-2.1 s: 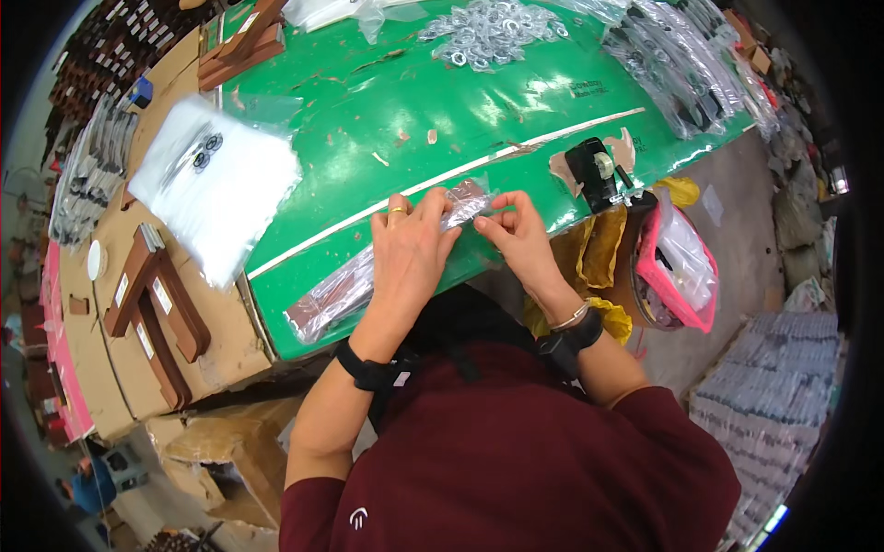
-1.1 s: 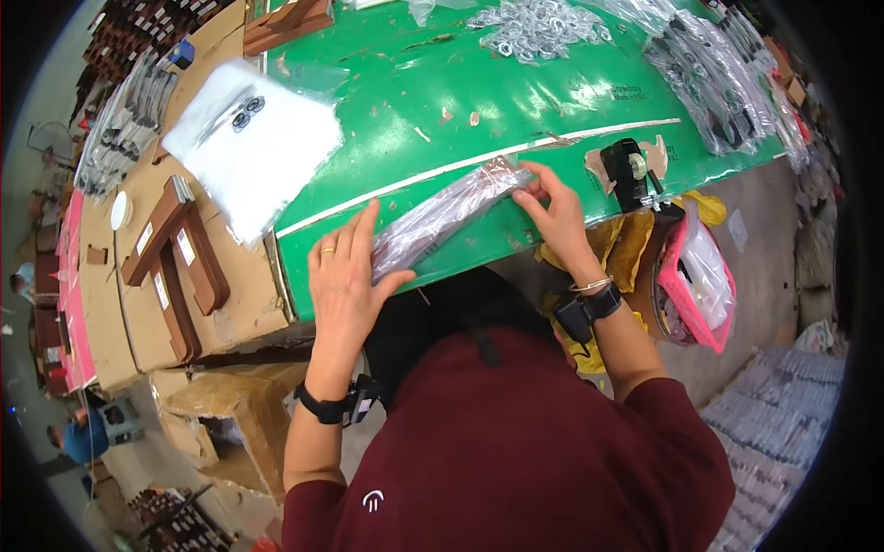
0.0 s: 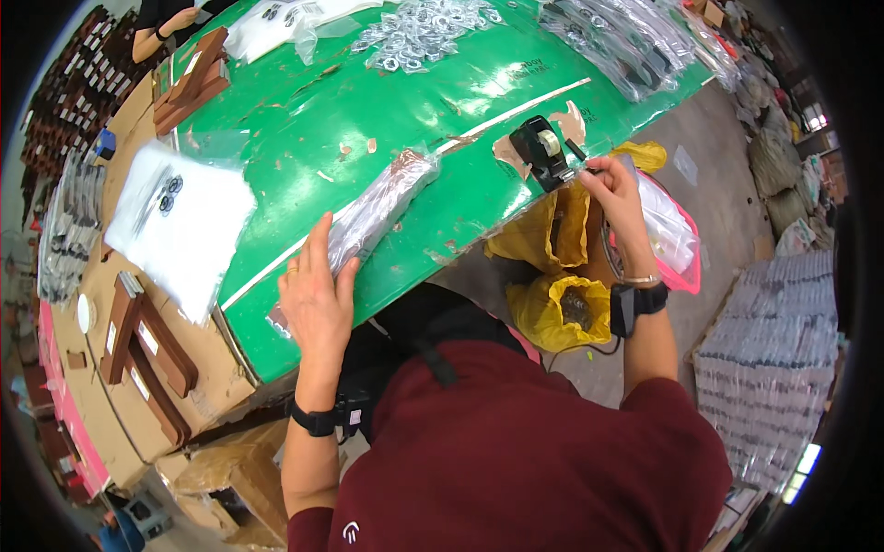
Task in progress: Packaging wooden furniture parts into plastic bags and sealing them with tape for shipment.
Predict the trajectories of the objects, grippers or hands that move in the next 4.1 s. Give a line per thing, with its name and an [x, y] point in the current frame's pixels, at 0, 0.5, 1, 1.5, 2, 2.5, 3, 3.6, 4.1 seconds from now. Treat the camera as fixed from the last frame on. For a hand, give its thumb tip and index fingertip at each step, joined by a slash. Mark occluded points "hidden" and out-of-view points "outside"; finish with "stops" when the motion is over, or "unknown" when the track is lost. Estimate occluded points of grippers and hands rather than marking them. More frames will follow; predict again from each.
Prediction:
wooden parts in clear plastic bag: [359, 232] [358, 236] [371, 250] [375, 249] [363, 230] [335, 207] [345, 217] [475, 142] [575, 23]
left hand: [355, 264]/[326, 217] [355, 263]/[326, 219] [384, 276]/[351, 240] [384, 275]/[366, 239] [365, 256]/[342, 224] [322, 276]/[280, 211] [344, 303]/[315, 238] [478, 281]/[426, 171] [370, 269]/[350, 224]
right hand: [581, 176]/[586, 165] [567, 187]/[572, 192] [381, 241]/[387, 238] [394, 252]/[402, 236] [380, 242]/[402, 228] [374, 251]/[376, 237] [380, 276]/[378, 250] [446, 223]/[449, 165] [584, 71]/[606, 42]

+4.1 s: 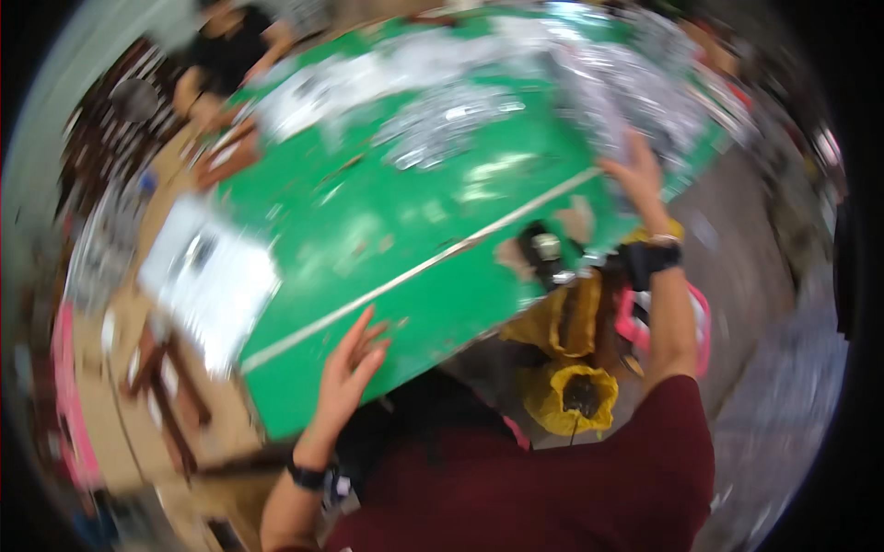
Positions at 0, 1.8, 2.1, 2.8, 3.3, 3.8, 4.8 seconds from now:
stack of brown wooden parts with white label: hidden [259, 399] [284, 439] [301, 435] [290, 421] [281, 447] [283, 432]
left hand: [381, 353]/[369, 309] [278, 408]/[270, 347] [303, 442]/[305, 376] [326, 444]/[301, 370] [330, 438]/[295, 369] [336, 461]/[288, 383] [323, 451]/[293, 379]
right hand: [604, 162]/[627, 129] [306, 370]/[295, 311] [347, 414]/[331, 325] [364, 417]/[344, 329] [367, 402]/[336, 372] [366, 421]/[328, 393] unknown

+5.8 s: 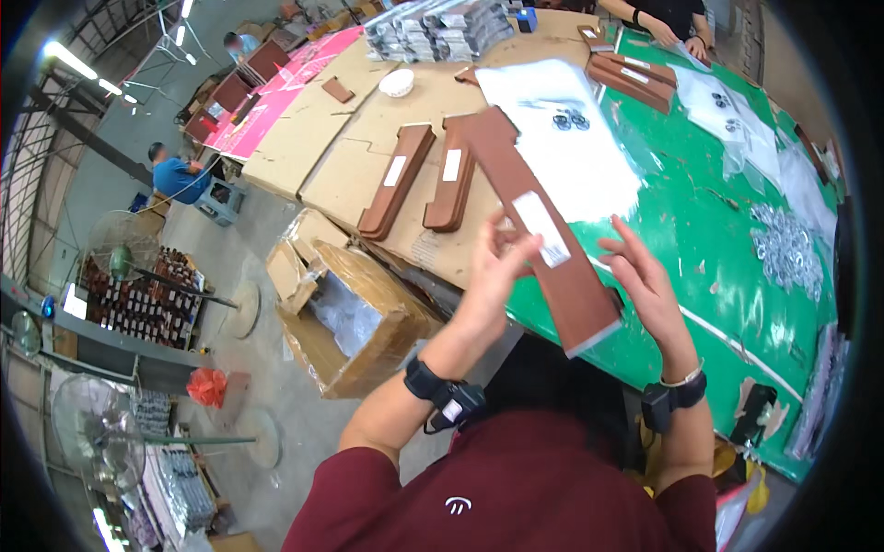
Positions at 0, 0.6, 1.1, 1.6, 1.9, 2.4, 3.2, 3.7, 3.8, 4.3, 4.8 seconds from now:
stack of brown wooden parts with white label: [539, 228] [434, 152] [408, 165] [408, 165] [408, 165] [408, 165] [429, 154] [639, 316] [637, 353] [622, 385] [619, 381]
left hand: [535, 234]/[511, 208] [422, 153]/[386, 163] [487, 179]/[495, 191] [264, 537]/outside outside outside [441, 149]/[397, 166] [598, 331]/[630, 252] [609, 363]/[650, 298] [615, 385]/[655, 343] [614, 380]/[659, 345]
right hand: [615, 266]/[611, 232] [649, 331]/[646, 315] [654, 321]/[652, 306] [655, 312]/[654, 299] [656, 312]/[656, 297] [650, 321]/[648, 309] [640, 339]/[639, 330] [646, 346]/[656, 261] [656, 380]/[657, 269] [642, 431]/[665, 337] [641, 436]/[669, 339]

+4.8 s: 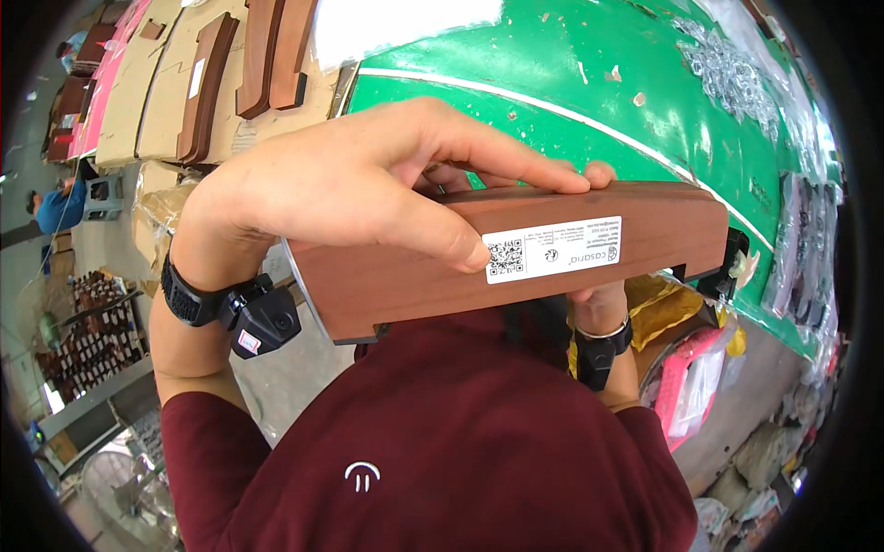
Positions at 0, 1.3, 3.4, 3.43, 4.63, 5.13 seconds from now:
stack of brown wooden parts with white label: [518, 248] [503, 242] [513, 235] [524, 223] [454, 135] [455, 137]
left hand: [488, 268]/[568, 189] [475, 256]/[557, 178] [479, 250]/[545, 154] [482, 247]/[543, 144] [473, 202]/[439, 116] [476, 206]/[445, 116]
right hand: [573, 327]/[587, 175] [559, 318]/[567, 164] [574, 277]/[561, 127] [583, 264]/[564, 120] [682, 209]/[678, 138] [681, 209]/[676, 136]

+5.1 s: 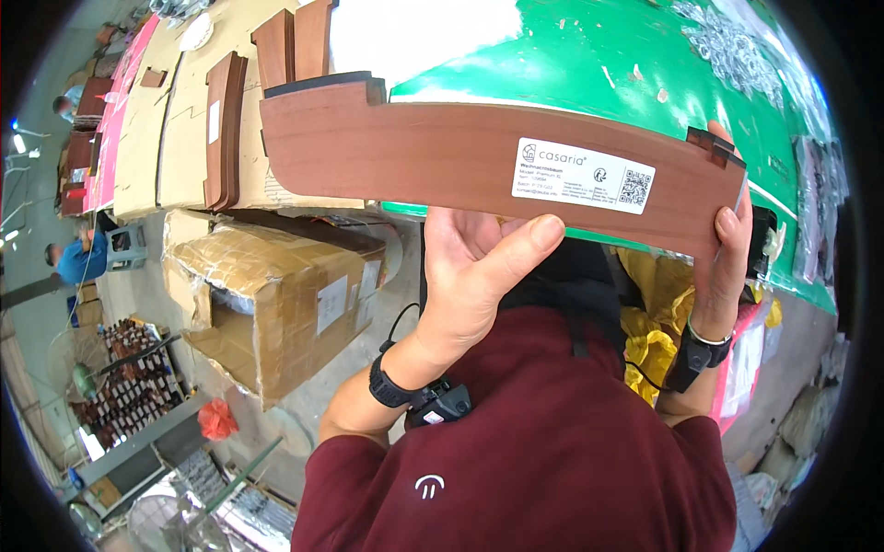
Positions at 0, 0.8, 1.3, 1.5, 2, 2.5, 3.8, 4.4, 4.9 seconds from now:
stack of brown wooden parts with white label: [508, 159] [506, 156] [503, 156] [504, 154] [502, 155] [498, 148] [261, 88] [256, 84] [262, 93]
left hand: [554, 233]/[507, 142] [550, 216]/[509, 140] [547, 217]/[508, 146] [546, 213]/[511, 144] [544, 214]/[513, 153] [537, 201]/[505, 144] [254, 97]/[204, 132] [258, 107]/[255, 51] [253, 121]/[255, 53]
right hand: [724, 207]/[705, 131] [723, 207]/[704, 129] [724, 207]/[704, 127] [722, 207]/[703, 128] [722, 202]/[706, 125] [715, 198]/[693, 124] [585, 187]/[578, 164] [565, 207]/[559, 194] [546, 206]/[540, 195]

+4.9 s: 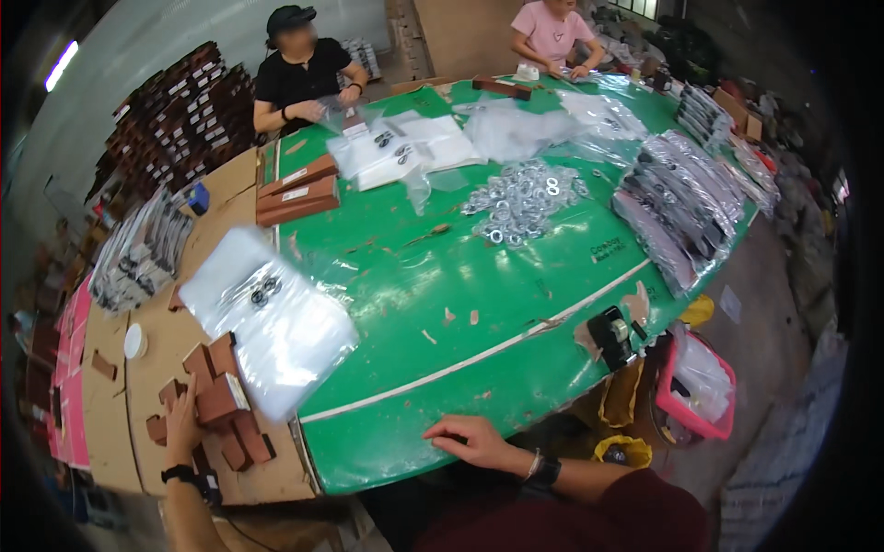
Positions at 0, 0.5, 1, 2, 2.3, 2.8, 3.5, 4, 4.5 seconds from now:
stack of brown wooden parts with white label: [204, 407] [234, 388] [419, 361] [457, 314] [454, 315] [445, 318] [454, 314] [450, 305] [419, 319]
stack of brown wooden parts with white label: [231, 417] [231, 417] [231, 417] [220, 391] [221, 398] [213, 408] [209, 398] [216, 415] [216, 415]
left hand: [204, 429]/[188, 373] [239, 397]/[249, 358] [348, 388]/[341, 333] [242, 390]/[233, 389] [230, 392]/[224, 391] [228, 401]/[193, 394] [225, 423]/[184, 384] [305, 368]/[278, 328] [373, 417]/[359, 389]
right hand: [435, 442]/[428, 436] [391, 410]/[386, 365] [450, 386]/[447, 348] [487, 367]/[477, 353] [485, 368]/[476, 355] [473, 368]/[464, 353] [455, 367]/[491, 300] [460, 361]/[471, 295] [439, 372]/[439, 300]

